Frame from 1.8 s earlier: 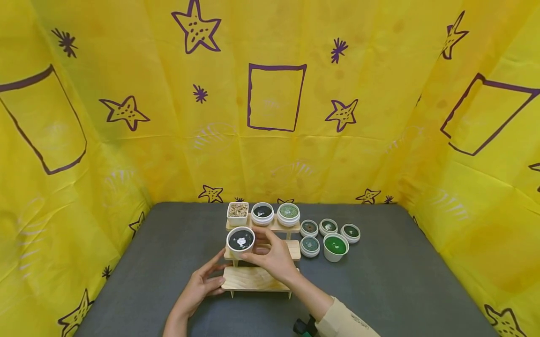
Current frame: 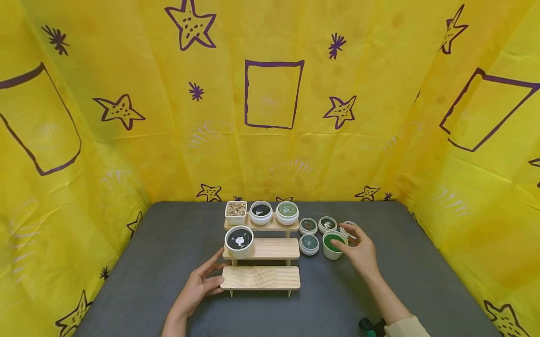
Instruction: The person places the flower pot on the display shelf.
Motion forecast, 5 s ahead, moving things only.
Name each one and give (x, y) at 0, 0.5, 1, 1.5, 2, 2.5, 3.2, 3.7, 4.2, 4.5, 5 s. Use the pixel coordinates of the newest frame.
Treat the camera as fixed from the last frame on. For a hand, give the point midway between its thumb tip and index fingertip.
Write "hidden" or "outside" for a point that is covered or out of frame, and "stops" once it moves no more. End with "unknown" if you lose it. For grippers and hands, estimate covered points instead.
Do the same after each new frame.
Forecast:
large white pot with bright green filling: (334, 245) (334, 245) (335, 245) (334, 245) (335, 245) (339, 242) (334, 236) (321, 236) (306, 243) (292, 244) (275, 243)
right hand: (334, 234) (340, 239) (338, 243) (337, 244) (337, 244) (342, 241) (337, 237) (323, 239) (307, 245) (294, 246) (274, 244)

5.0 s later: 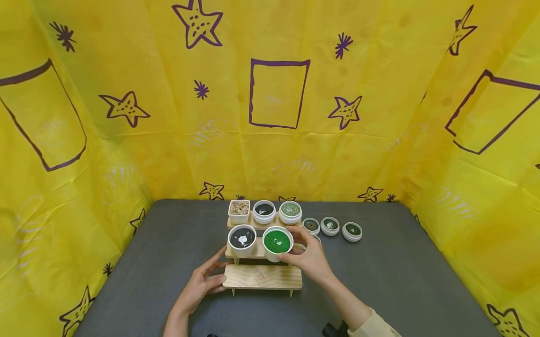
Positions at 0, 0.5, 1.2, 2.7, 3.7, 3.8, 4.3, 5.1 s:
right hand: (277, 244) (274, 240) (272, 240) (293, 244) (316, 241) (315, 241) (310, 244) (310, 245)

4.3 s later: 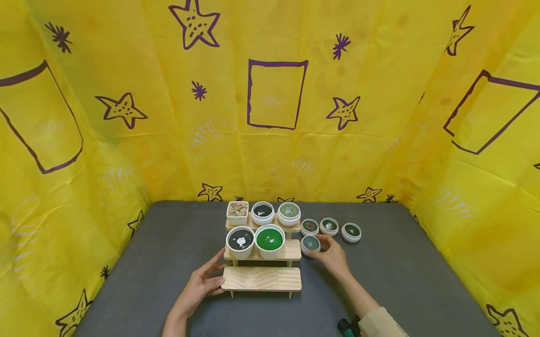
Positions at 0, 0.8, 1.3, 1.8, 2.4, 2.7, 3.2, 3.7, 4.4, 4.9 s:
small white pot with gray-blue filling: (310, 245) (310, 245) (315, 243) (321, 238) (310, 243) (302, 245) (296, 244) stops
right hand: (309, 246) (309, 246) (313, 244) (320, 239) (309, 244) (301, 247) (294, 246) (292, 245) (298, 247) (326, 237)

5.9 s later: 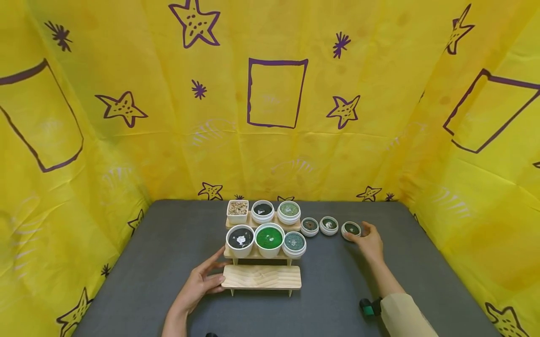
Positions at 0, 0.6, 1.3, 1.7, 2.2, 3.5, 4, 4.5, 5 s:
small white pot with dark green filling: (351, 230) (351, 231) (351, 231) (352, 231) (343, 224) (304, 219) (270, 240) (248, 263) (239, 281)
right hand: (355, 229) (352, 230) (352, 231) (353, 231) (343, 222) (301, 219) (267, 239) (242, 267) (233, 284)

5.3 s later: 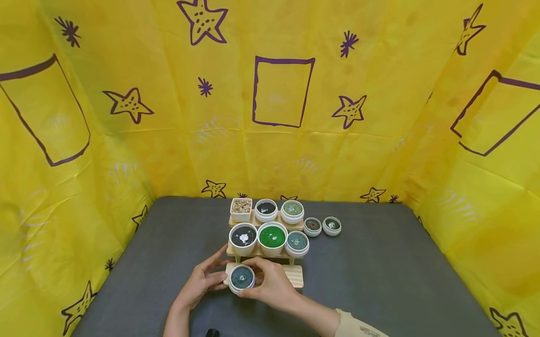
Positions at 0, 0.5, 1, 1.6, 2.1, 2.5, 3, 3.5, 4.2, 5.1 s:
right hand: (235, 283) (234, 279) (233, 277) (235, 275) (252, 281) (285, 282) (315, 256) (335, 230) stops

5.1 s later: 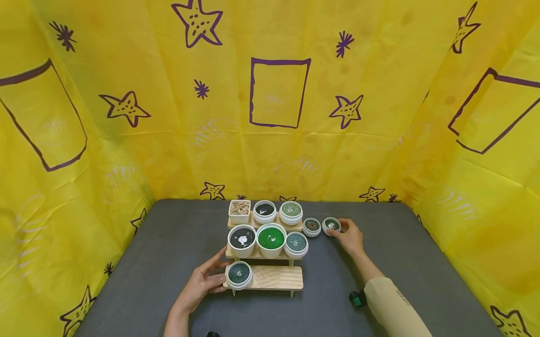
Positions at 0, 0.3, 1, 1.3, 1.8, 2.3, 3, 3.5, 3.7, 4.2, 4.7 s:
small white pot with white-splotched green filling: (331, 227) (333, 230) (329, 244) (322, 250) (317, 262) (301, 277) (280, 276) (270, 275) stops
right hand: (333, 226) (335, 231) (330, 245) (323, 252) (317, 265) (300, 279) (277, 279) (268, 278) (267, 278) (268, 277) (284, 279)

